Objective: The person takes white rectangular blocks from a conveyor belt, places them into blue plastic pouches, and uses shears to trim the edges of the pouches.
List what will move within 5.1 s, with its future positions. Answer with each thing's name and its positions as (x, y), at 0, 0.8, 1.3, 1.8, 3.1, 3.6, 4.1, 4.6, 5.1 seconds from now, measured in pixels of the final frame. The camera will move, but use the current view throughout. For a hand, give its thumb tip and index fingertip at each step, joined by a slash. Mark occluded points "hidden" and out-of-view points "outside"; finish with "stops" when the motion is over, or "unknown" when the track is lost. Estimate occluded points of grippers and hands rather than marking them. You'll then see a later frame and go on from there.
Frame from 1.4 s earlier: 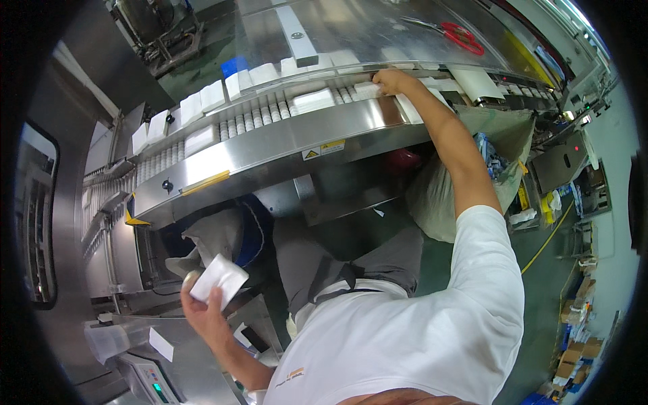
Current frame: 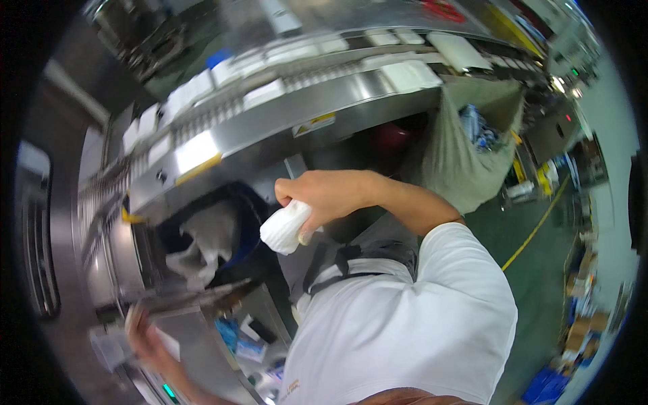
white folded wipe stack: (285, 227) (285, 201) (312, 197) (342, 186) (347, 199) (343, 191) (325, 143) (352, 57) hidden
left hand: (159, 337)/(140, 320) (290, 220)/(277, 209) (310, 202)/(301, 180) (357, 219)/(334, 171) (349, 209)/(333, 174) (340, 205)/(332, 175) (315, 150)/(300, 126) (280, 196)/(265, 179) (243, 253)/(232, 241)
right hand: (307, 237)/(291, 203) (304, 204)/(285, 171) (335, 195)/(330, 172) (370, 199)/(368, 188) (364, 183)/(357, 171) (351, 189)/(346, 174) (341, 137)/(333, 130) (346, 48)/(355, 48) (241, 87)/(250, 83)

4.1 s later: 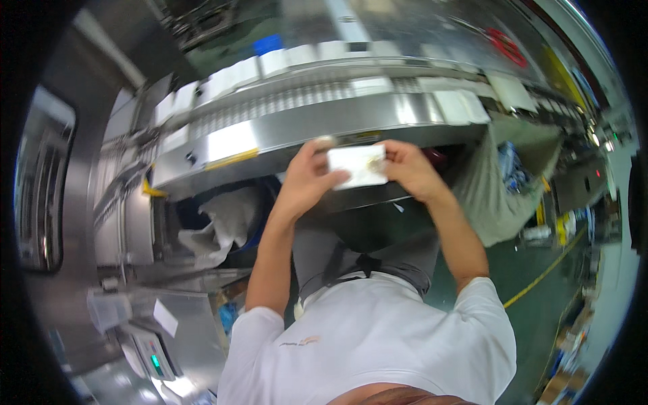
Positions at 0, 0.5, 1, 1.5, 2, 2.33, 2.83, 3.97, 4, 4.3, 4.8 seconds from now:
white folded wipe stack: (133, 357) (133, 357) (133, 357) (133, 357) (133, 357) hidden hidden (131, 331) (130, 330) (130, 336) (146, 302)
white folded wipe stack: (357, 166) (393, 79) hidden hidden hidden hidden hidden hidden hidden hidden hidden
white folded wipe stack: hidden hidden (236, 112) (287, 99) (220, 102) (226, 117) (226, 117) hidden hidden hidden hidden
left hand: (347, 172)/(335, 145) (305, 211)/(292, 191) (259, 259)/(250, 245) (261, 266)/(254, 254) (192, 290)/(186, 286) (185, 293)/(180, 289) (177, 292)/(171, 287) (125, 347)/(136, 345) (124, 345)/(135, 342) (131, 350)/(135, 345) (146, 327)/(142, 314)
right hand: (374, 163)/(366, 155) (388, 69)/(396, 70) (278, 92)/(288, 89) (294, 87)/(303, 87) (236, 80)/(249, 84) (265, 149)/(270, 138) (319, 251)/(310, 237) (126, 301)/(120, 296) (125, 306)/(118, 300) (145, 335)/(143, 330) (166, 250)/(161, 250)

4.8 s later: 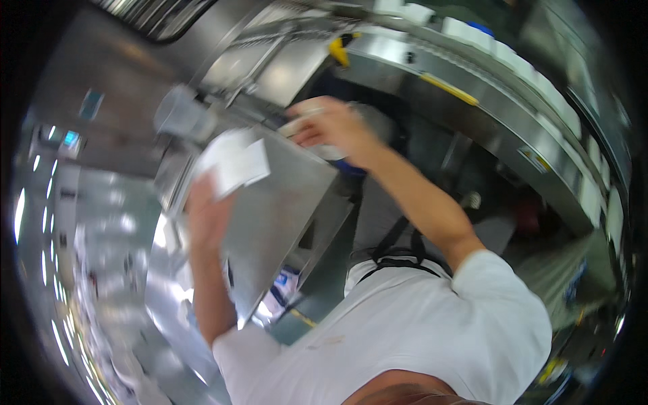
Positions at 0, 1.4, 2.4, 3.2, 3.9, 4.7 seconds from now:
white folded wipe stack: (225, 160) (568, 181) hidden hidden (584, 184) (584, 184)
white folded wipe stack: (188, 289) (188, 289) (188, 289) (190, 279) (274, 265) (523, 184)
left hand: (205, 185)/(209, 170) (562, 174)/(562, 161) (547, 176)/(550, 157) (188, 270)/(186, 288) (301, 186)/(289, 185) (490, 177)/(485, 159)
right hand: (301, 121)/(290, 118) (559, 196)/(559, 193) (526, 200)/(521, 194) (454, 184)/(447, 175) (446, 191)/(444, 184) (488, 209)/(510, 177)

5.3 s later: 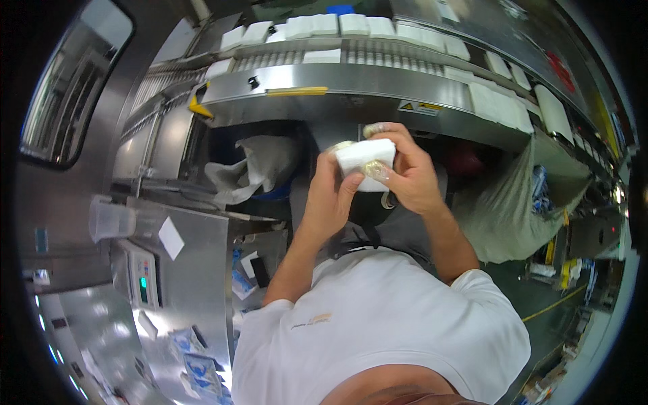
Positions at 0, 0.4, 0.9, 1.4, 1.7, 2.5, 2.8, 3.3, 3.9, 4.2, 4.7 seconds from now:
white folded wipe stack: (366, 163) (379, 167) (392, 167) (388, 152) (387, 167) (403, 184) (395, 176) (414, 173) (398, 178) (394, 173) (259, 205)
left hand: (359, 175)/(348, 150) (371, 172)/(369, 159) (393, 176)/(386, 153) (379, 165)/(384, 141) (376, 181)/(368, 146) (382, 208)/(377, 207) (359, 208)/(344, 145) (381, 170)/(375, 156) (391, 183)/(382, 160) (388, 184)/(377, 161) (244, 222)/(228, 198)
right hand: (373, 169)/(370, 140) (385, 170)/(388, 146) (400, 160)/(404, 150) (394, 181)/(413, 161) (404, 187)/(413, 169) (424, 173)/(403, 165) (418, 177)/(413, 157) (413, 180)/(409, 157) (419, 178)/(416, 162) (409, 172)/(411, 160) (370, 174)/(364, 176)

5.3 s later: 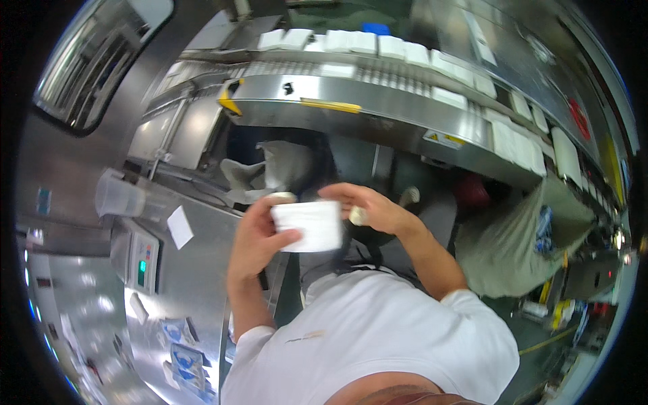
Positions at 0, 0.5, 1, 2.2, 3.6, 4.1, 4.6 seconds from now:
white folded wipe stack: (308, 226) (122, 253) (123, 251) (182, 197) (506, 179) stops
white folded wipe stack: hidden (165, 374) (165, 374) (165, 374) (165, 374) (165, 374) (158, 352)
left hand: (302, 237)/(292, 202) (117, 257)/(118, 256) (111, 257)/(121, 263) (166, 202)/(156, 182) (454, 132)/(450, 115) (173, 285)/(167, 285) (157, 337)/(156, 350)
right hand: (346, 214)/(327, 195) (370, 212)/(362, 207) (368, 206)/(362, 204) (349, 191)/(341, 184) (454, 199)/(457, 189) (396, 209)/(393, 202) (385, 218)/(382, 209)

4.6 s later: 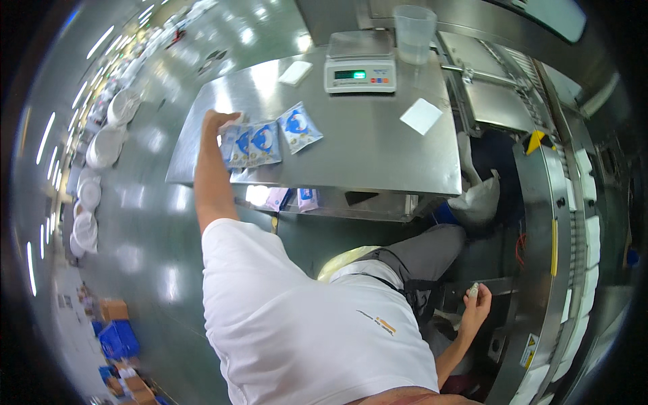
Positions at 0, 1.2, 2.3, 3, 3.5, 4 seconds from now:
white folded wipe stack: (233, 122) (522, 358) (489, 357) (495, 362) (487, 366) (486, 368)
left hand: (247, 115)/(230, 119) (497, 332)/(532, 304) (474, 355)/(499, 345) (494, 354)/(504, 349) (497, 349)/(505, 345) (469, 350)/(486, 346)
right hand: (475, 294)/(480, 288) (498, 338)/(513, 341) (489, 362)/(496, 363) (484, 363)/(498, 362) (482, 356)/(497, 354) (475, 364)/(493, 364)

